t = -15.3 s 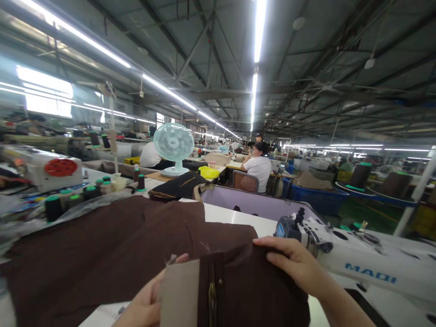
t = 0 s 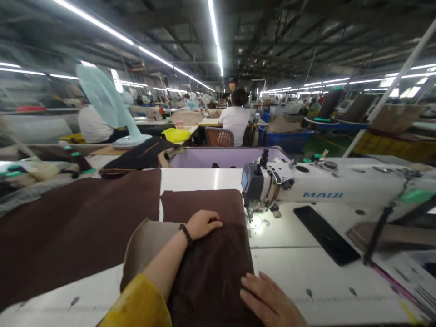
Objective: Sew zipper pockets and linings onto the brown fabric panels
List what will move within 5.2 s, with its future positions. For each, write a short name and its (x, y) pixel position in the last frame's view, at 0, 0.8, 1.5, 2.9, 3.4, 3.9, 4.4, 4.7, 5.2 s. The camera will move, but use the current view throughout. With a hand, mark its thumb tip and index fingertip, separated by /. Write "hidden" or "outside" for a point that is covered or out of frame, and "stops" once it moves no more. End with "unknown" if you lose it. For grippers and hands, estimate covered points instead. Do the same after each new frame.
brown fabric panel with zipper pocket and beige lining: (204, 263) (206, 270) (209, 271) (214, 254) (207, 229) (212, 263) (215, 265) (213, 262) (213, 261)
left hand: (221, 223)/(220, 226) (234, 224)/(232, 223) (242, 221)/(240, 225) (214, 200)/(212, 190) (140, 195)/(147, 193) (230, 235)/(233, 223) (243, 230)/(241, 230) stops

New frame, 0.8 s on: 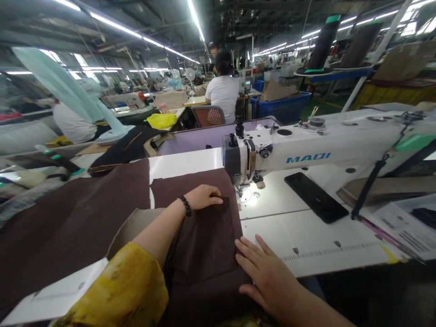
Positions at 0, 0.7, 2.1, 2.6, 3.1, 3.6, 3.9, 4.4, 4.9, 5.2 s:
brown fabric panel with zipper pocket and beige lining: (199, 243) (202, 244) (205, 229) (196, 208) (202, 238) (205, 239) (203, 236) stops
left hand: (220, 201)/(219, 200) (228, 196)/(228, 200) (197, 181)/(195, 171) (116, 188)/(124, 185) (218, 210)/(220, 199) (231, 204)/(229, 204) stops
right hand: (240, 291)/(233, 260) (251, 292)/(246, 267) unknown

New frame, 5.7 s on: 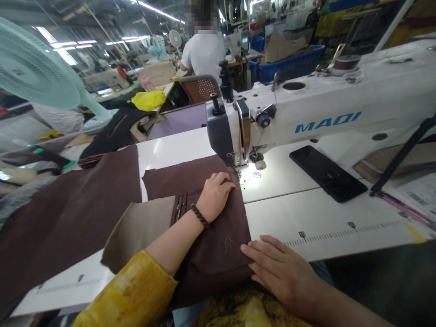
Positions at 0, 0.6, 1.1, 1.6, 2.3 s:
left hand: (231, 188)/(235, 189) (241, 205)/(238, 189) (242, 208)/(241, 191) (242, 200)/(240, 183) (242, 199)/(239, 181)
right hand: (254, 274)/(249, 269) (276, 285)/(264, 275) (272, 284)/(251, 270) (270, 262)/(250, 254) (264, 258)/(247, 250)

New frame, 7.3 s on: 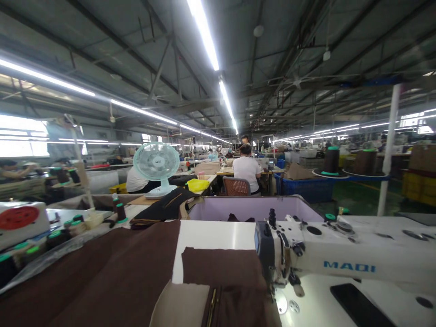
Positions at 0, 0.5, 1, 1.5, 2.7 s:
brown fabric panel with zipper pocket and beige lining: (225, 304) (225, 304) outside outside outside

